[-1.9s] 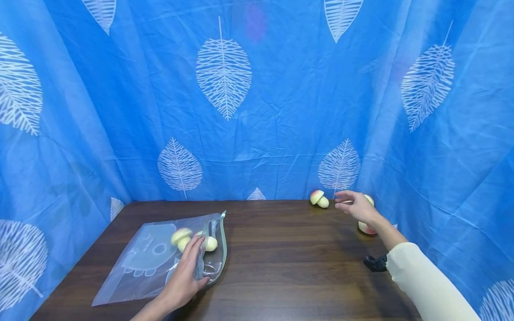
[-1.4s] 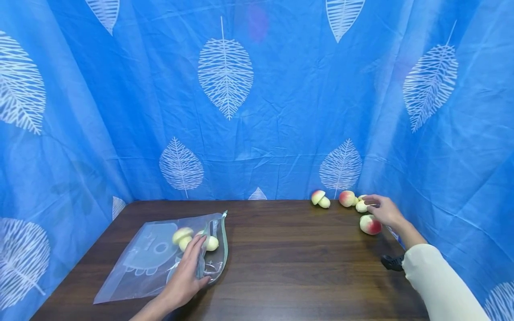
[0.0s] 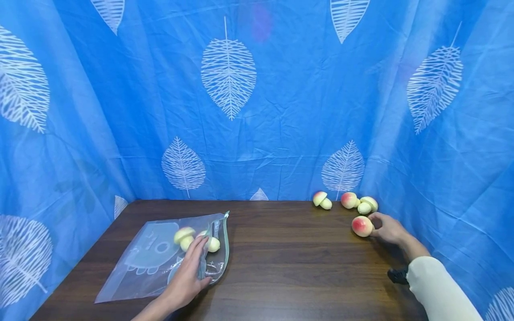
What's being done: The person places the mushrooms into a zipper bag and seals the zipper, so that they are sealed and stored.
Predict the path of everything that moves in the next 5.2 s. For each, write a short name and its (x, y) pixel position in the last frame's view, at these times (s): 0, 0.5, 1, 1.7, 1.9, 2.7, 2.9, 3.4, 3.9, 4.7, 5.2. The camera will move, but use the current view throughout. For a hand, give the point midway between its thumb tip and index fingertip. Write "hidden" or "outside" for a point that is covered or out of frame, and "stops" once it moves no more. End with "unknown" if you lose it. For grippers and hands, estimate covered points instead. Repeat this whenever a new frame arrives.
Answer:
red-capped toy mushroom: (363, 226) (364, 222) (364, 217) (346, 213) (340, 214) (326, 217) (324, 217) (316, 219) (306, 221) (285, 221) (268, 222)
right hand: (372, 229) (372, 225) (372, 219) (353, 216) (346, 215) (333, 218) (330, 218) (323, 220) (311, 223) (290, 224) (272, 225)

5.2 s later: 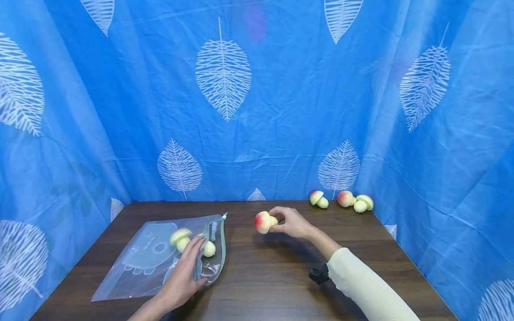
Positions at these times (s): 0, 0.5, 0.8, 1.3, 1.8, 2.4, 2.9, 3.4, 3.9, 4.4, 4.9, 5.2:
red-capped toy mushroom: (265, 222) (247, 228) (236, 231) (220, 236) (216, 237) (212, 238) (210, 239) (199, 235) stops
right hand: (269, 225) (252, 230) (242, 234) (225, 241) (220, 240) (216, 240) (215, 242) (215, 241) (231, 237) (247, 231) (265, 226) (278, 220)

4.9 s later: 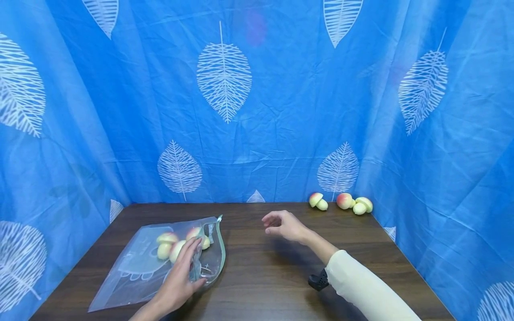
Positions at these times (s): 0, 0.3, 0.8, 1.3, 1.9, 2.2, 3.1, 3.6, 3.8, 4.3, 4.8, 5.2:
red-capped toy mushroom: (362, 206) (362, 206) (362, 206) (362, 206) (360, 205) (359, 205) (359, 207) (360, 205) (358, 205) (350, 205) (343, 205) (331, 203)
right hand: (265, 228) (278, 222) (300, 214) (319, 207) (352, 200) (358, 198) (368, 206) (370, 205) (368, 205) (359, 203) (352, 203) (339, 201)

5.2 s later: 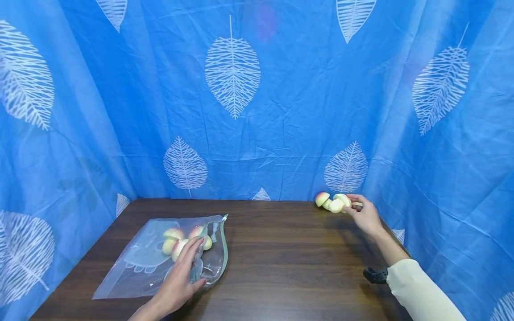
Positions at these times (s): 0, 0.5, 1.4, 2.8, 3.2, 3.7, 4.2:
red-capped toy mushroom: (340, 203) (324, 204) (292, 215) (232, 232) (217, 239) (215, 238) (203, 236)
right hand: (348, 201) (333, 202) (298, 212) (237, 228) (221, 235) (218, 234) (210, 237)

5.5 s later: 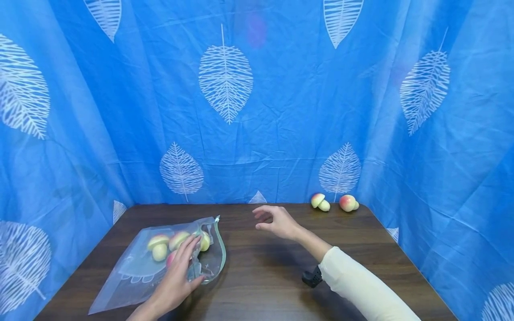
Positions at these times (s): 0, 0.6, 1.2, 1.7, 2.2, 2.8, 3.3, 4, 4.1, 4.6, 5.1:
red-capped toy mushroom: (349, 203) (349, 203) (347, 203) (346, 203) (344, 203) (344, 202) (346, 206) (346, 205) (344, 205) (344, 204) (328, 203)
right hand: (255, 220) (292, 204) (332, 192) (352, 198) (351, 200) (354, 204) (354, 206) (353, 204) (351, 204) (350, 202) (333, 202)

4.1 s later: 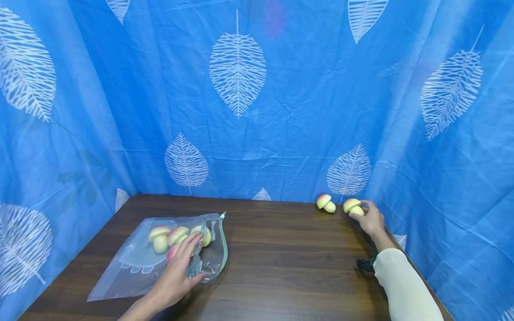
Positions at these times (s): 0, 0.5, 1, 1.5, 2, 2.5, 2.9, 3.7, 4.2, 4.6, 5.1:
red-capped toy mushroom: (353, 209) (354, 208) (337, 206) (318, 209) (299, 212) (278, 215) (262, 219) (223, 229) (215, 234) (211, 233) (203, 242)
right hand: (360, 208) (359, 205) (342, 205) (320, 209) (301, 212) (280, 215) (263, 218) (227, 231) (214, 236) (212, 234) (207, 236)

